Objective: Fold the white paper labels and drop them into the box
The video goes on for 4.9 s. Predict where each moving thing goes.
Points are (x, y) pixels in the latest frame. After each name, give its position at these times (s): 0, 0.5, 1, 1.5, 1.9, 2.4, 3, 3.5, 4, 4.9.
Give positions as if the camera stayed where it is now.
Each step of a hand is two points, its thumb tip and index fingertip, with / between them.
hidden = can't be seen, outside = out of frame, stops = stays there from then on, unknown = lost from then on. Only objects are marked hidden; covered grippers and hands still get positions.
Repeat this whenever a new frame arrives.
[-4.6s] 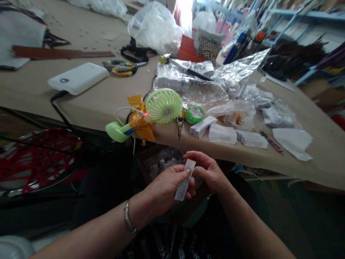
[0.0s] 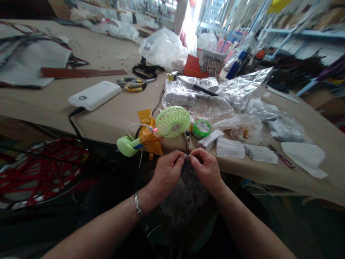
bunch of white paper labels: (187, 161) (186, 160) (176, 186) hidden hidden hidden hidden hidden hidden hidden
bunch of white paper labels: hidden hidden hidden hidden (204, 170) (203, 174) (208, 179) (203, 184) (204, 184) (206, 183)
left hand: (185, 157)/(188, 161) (185, 157)/(188, 162) (181, 169)/(183, 165) (194, 173)/(197, 177) (206, 164)/(209, 166) (206, 169)/(208, 170) (216, 175)/(216, 175) (212, 177)/(211, 180) (211, 177)/(212, 179) (212, 182)/(216, 181)
right hand: (190, 157)/(190, 160) (190, 158)/(189, 159) (208, 157)/(210, 148) (210, 156)/(208, 153) (212, 183)/(206, 180) (226, 161)/(224, 158) (210, 190)/(206, 190) (253, 169)/(255, 160) (268, 167)/(265, 165) (208, 196)/(205, 197)

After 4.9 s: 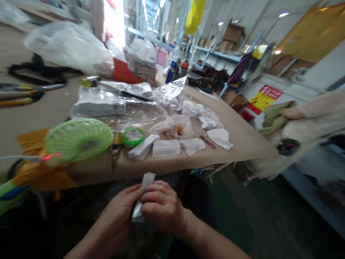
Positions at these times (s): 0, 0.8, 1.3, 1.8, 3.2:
bunch of white paper labels: (142, 196) (142, 188) (140, 209) (133, 219) (125, 218)
right hand: (145, 210)/(142, 212) (135, 222)/(138, 214) (148, 189)/(149, 185) (138, 194)/(140, 194) (134, 190)/(137, 190)

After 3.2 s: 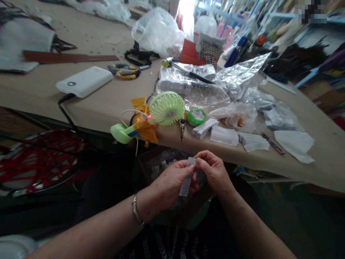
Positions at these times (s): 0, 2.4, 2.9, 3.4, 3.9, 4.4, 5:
bunch of white paper labels: (187, 178) hidden hidden (184, 162) (182, 155) (181, 150) (181, 148)

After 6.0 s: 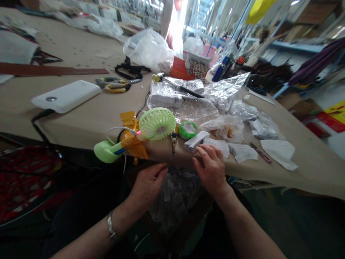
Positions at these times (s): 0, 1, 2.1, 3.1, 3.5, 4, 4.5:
bunch of white paper labels: hidden (187, 177) (192, 184) (188, 187) (187, 183) (184, 183) (188, 196)
left hand: (167, 170)/(171, 167) (190, 170)/(193, 171) (201, 176)/(202, 180) (194, 176)/(196, 179) (193, 178)/(194, 178) (190, 174)/(190, 178) (195, 182)/(200, 188)
right hand: (195, 159)/(195, 150) (208, 167)/(208, 156) (198, 192)/(192, 193) (247, 167)/(244, 164) (192, 196)/(187, 195) (186, 197)/(181, 197) (198, 186)/(193, 172)

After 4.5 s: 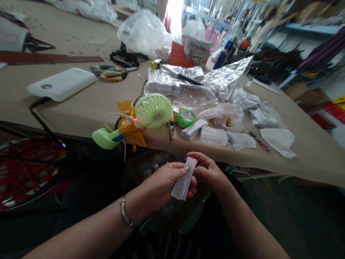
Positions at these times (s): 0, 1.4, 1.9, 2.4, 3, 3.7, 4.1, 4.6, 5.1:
bunch of white paper labels: (184, 179) (177, 176) (177, 177) (176, 179) (175, 184) (170, 180) (168, 172) (170, 154) (170, 150)
left hand: (191, 167)/(196, 173) (177, 168)/(183, 169) (178, 168)/(184, 168) (179, 169)/(183, 171) (181, 172)/(185, 180) (176, 168)/(180, 175) (174, 163)/(176, 172) (169, 151)/(172, 154) (168, 147)/(171, 152)
right hand: (194, 171)/(190, 158) (186, 183)/(188, 183) (178, 188)/(178, 199) (176, 190)/(177, 203) (186, 169)/(181, 158) (178, 163)/(176, 158) (175, 158)/(177, 162) (174, 150)/(174, 154) (174, 147)/(174, 150)

